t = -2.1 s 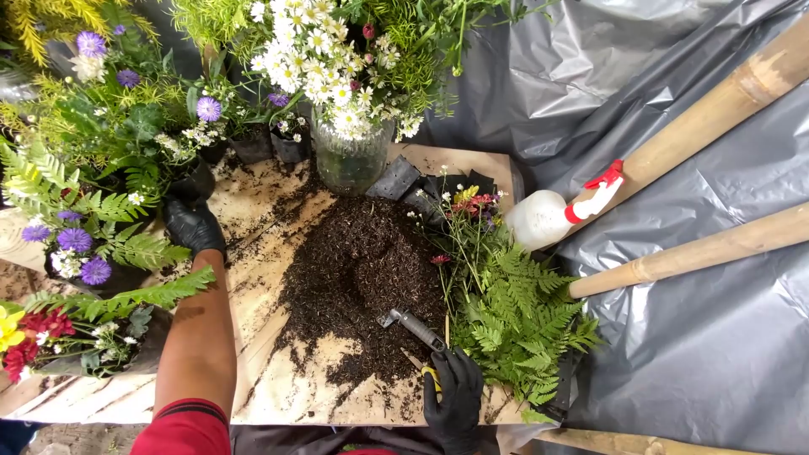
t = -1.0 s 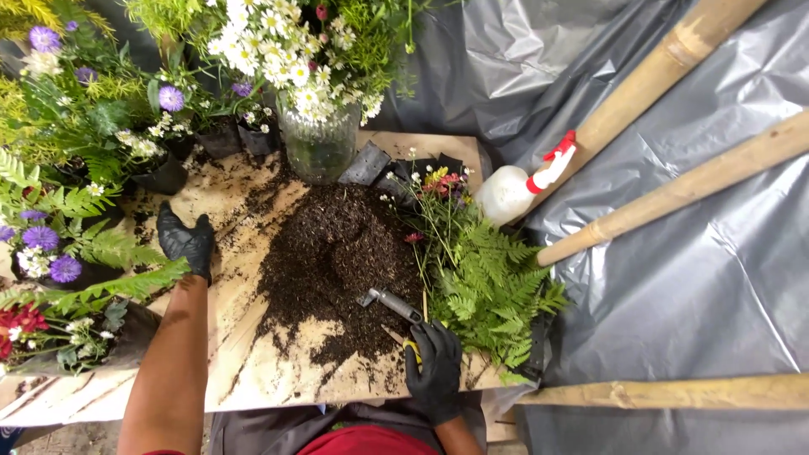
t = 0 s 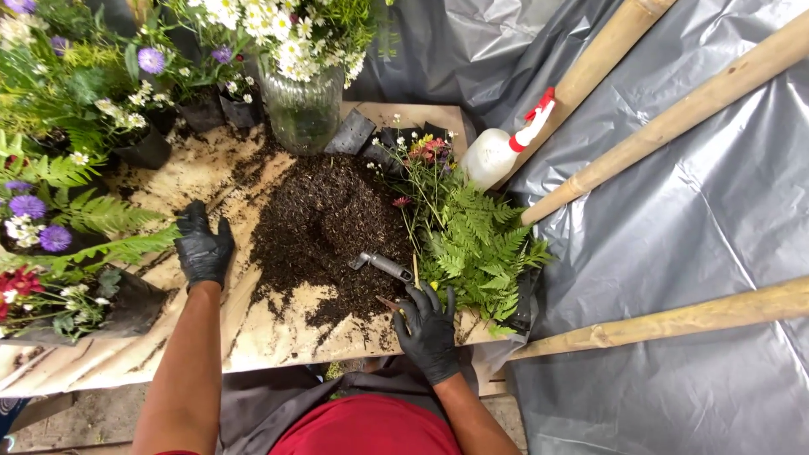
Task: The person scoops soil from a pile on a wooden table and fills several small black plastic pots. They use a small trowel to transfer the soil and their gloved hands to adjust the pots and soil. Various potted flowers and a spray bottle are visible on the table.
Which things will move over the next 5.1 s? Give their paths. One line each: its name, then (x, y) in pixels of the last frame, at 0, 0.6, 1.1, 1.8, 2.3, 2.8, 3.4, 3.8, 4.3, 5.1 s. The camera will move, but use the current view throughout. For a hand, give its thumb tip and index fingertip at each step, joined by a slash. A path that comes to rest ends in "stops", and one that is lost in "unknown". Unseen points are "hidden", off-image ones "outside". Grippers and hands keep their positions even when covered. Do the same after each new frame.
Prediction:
small grey garden trowel: (364, 258) (364, 258) (364, 258) (363, 250) (364, 240) (393, 243) (411, 322) (380, 288) (370, 265) (383, 275)
yellow-handled scissors: (402, 307) (421, 300) (422, 290) (437, 306) stops
left hand: (228, 222)/(202, 203) (230, 213)/(211, 198) (228, 213)/(205, 196) (229, 220)/(202, 203) (234, 224)/(206, 205) (234, 221)/(209, 202) (291, 230)/(275, 206) (304, 237)/(294, 218) (313, 240)/(305, 216) (290, 226)/(290, 206)
right hand: (397, 309)/(400, 304) (418, 308)/(417, 298) (414, 306)/(413, 297) (390, 258)/(393, 249) (368, 241)/(374, 230) (405, 249)/(403, 237) (429, 320)/(423, 334) (398, 290)/(391, 286) (392, 266)/(388, 262) (403, 273)/(392, 282)

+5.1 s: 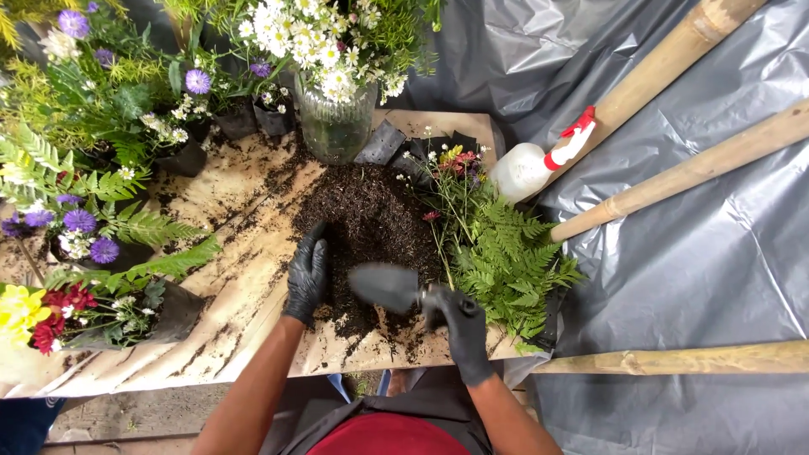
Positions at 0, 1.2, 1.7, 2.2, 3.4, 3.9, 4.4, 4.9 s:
small grey garden trowel: (413, 293) (388, 285) (402, 257) (382, 306) (400, 264) (380, 267) (368, 248) (405, 307)
left hand: (324, 241)/(324, 221) (339, 256)/(337, 233) (324, 245)/(323, 224) (300, 239)/(306, 221) (328, 241)/(329, 225) (333, 248)/(324, 226) (313, 246)/(308, 225) (322, 242)/(323, 222)
right hand: (435, 294)/(424, 301) (409, 284)/(405, 279) (414, 270)/(418, 256) (401, 307)/(389, 305) (414, 269)/(417, 257) (388, 297)/(388, 273) (377, 277)/(374, 255) (427, 311)/(420, 322)

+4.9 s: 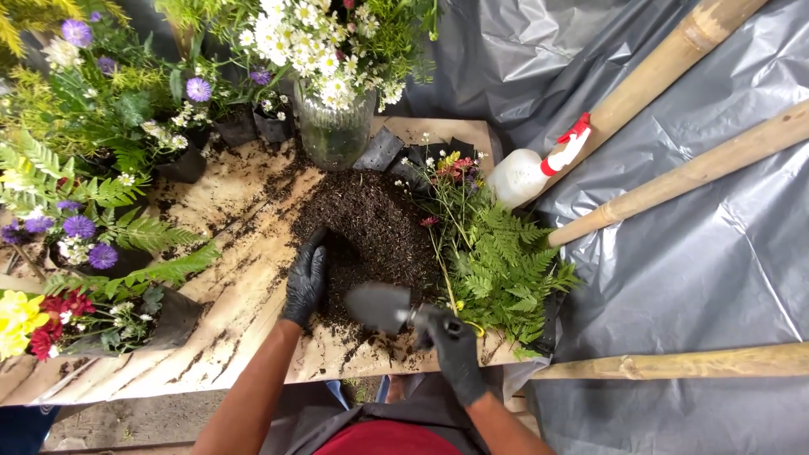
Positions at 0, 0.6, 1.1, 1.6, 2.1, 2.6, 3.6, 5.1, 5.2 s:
small grey garden trowel: (404, 313) (383, 291) (397, 267) (377, 304) (358, 333) (364, 337) (338, 300) (379, 281) (380, 274)
left hand: (322, 248)/(323, 228) (332, 258)/(335, 239) (333, 243)/(335, 234) (303, 244)/(314, 229) (296, 247)/(308, 236) (292, 248)/(307, 238) (277, 241)/(292, 236) (333, 249)/(337, 239) (329, 242)/(340, 228)
right hand: (427, 317)/(419, 328) (404, 287)/(396, 288) (409, 277)/(413, 262) (394, 318)/(393, 300) (376, 334)/(371, 332) (391, 334)/(389, 321) (348, 311)/(344, 308) (391, 300)/(389, 279) (397, 296)/(397, 274)

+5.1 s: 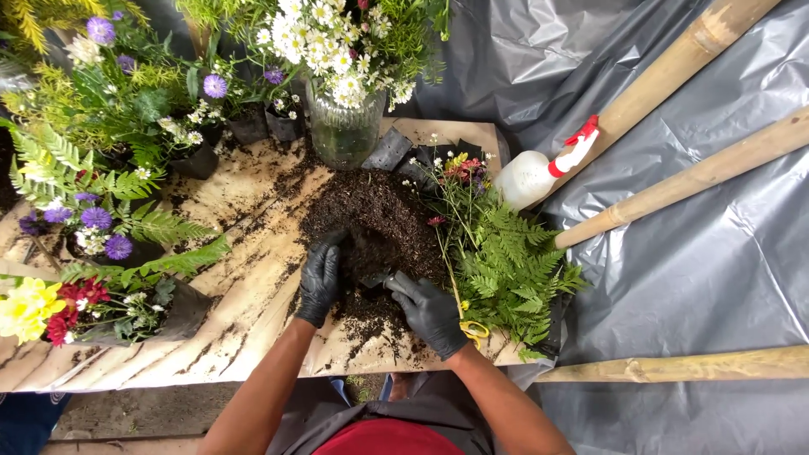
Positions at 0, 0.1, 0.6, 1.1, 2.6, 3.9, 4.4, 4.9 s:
small grey garden trowel: (383, 278) (384, 272) (394, 251) (383, 294) stops
small black plastic bag pot: (387, 150) (387, 150) (387, 150) (387, 150) (387, 150) (406, 134) (395, 133) (365, 226)
left hand: (339, 245)/(343, 235) (335, 238)/(346, 224) (320, 237)/(326, 228) (304, 223)/(313, 213) (335, 241)/(328, 226) (410, 146)/(423, 120) (404, 135)/(399, 138) (358, 227)/(388, 212)
right hand: (395, 298)/(394, 277) (401, 294)/(401, 271) (414, 259)/(409, 257) (403, 315)/(400, 289) (421, 357)/(422, 348) unknown

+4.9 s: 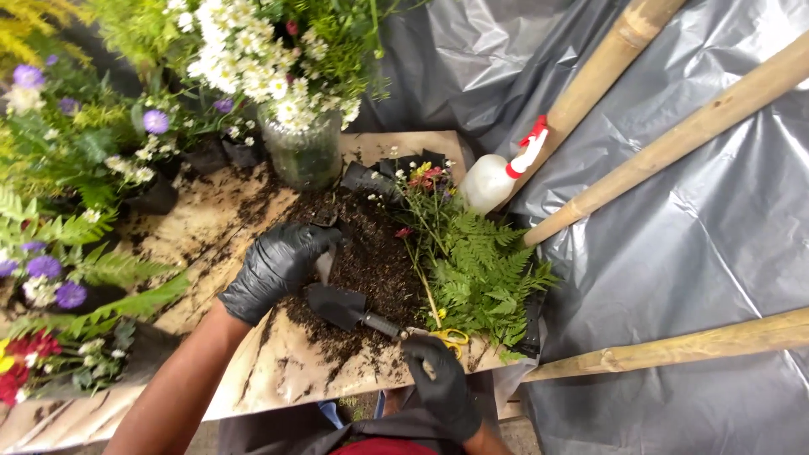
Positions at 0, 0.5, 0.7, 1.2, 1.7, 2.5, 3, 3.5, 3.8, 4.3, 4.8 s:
small black plastic bag pot: (326, 246) (340, 304) (338, 304) (336, 307) (339, 305) (346, 308) (340, 305) (318, 305) (310, 306) (293, 312) (288, 318)
left hand: (317, 248)/(344, 231) (344, 311)/(338, 308) (333, 309)/(328, 313) (336, 307)/(330, 276) (345, 307)/(345, 278) (330, 270)/(354, 267) (329, 273)/(345, 279) (315, 265)/(308, 276) (314, 303)/(301, 294) (292, 301)/(285, 298) (284, 301)/(277, 296)
right hand: (406, 356)/(403, 346) (353, 307)/(343, 292) (346, 319)/(342, 314) (341, 326)/(339, 324) (326, 337)/(323, 303) (320, 342)/(327, 295) (327, 338)/(338, 305) (320, 333)/(331, 323) (314, 335)/(318, 326) (354, 337)/(356, 300) (366, 329)/(367, 304)

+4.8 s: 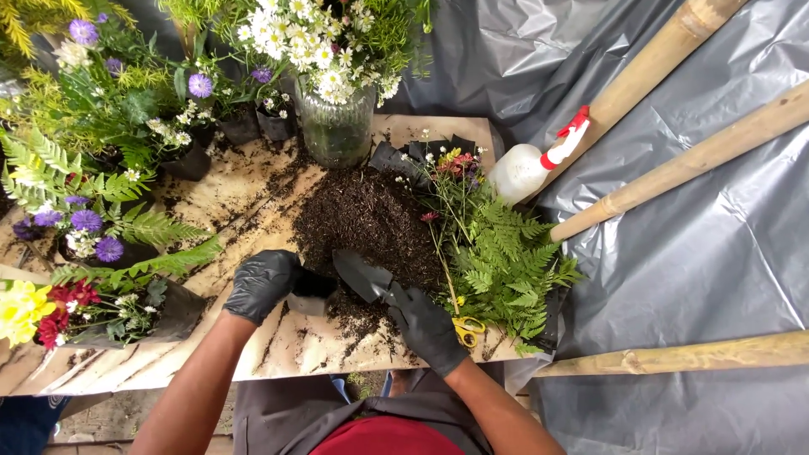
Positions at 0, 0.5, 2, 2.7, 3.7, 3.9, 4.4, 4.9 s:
small grey garden trowel: (384, 291) (378, 329) (396, 269) (399, 273) (428, 294) (415, 288) (399, 276) (388, 274)
small black plastic bag pot: (311, 292) (302, 274) (332, 282) (344, 281) (346, 282) stops
left hand: (309, 274)/(302, 269) (286, 253)/(285, 259) (320, 268)/(318, 266) (340, 264)/(350, 261) (330, 269)/(329, 270) (337, 266)/(333, 265) (362, 257)/(332, 220) (378, 262)/(352, 228)
right hand: (388, 309)/(391, 285) (385, 339)/(374, 320) (415, 283)/(417, 260) (445, 273)/(430, 258) (438, 302)/(434, 284) (420, 298)/(421, 282) (406, 288)/(407, 270) (392, 287)/(393, 271)

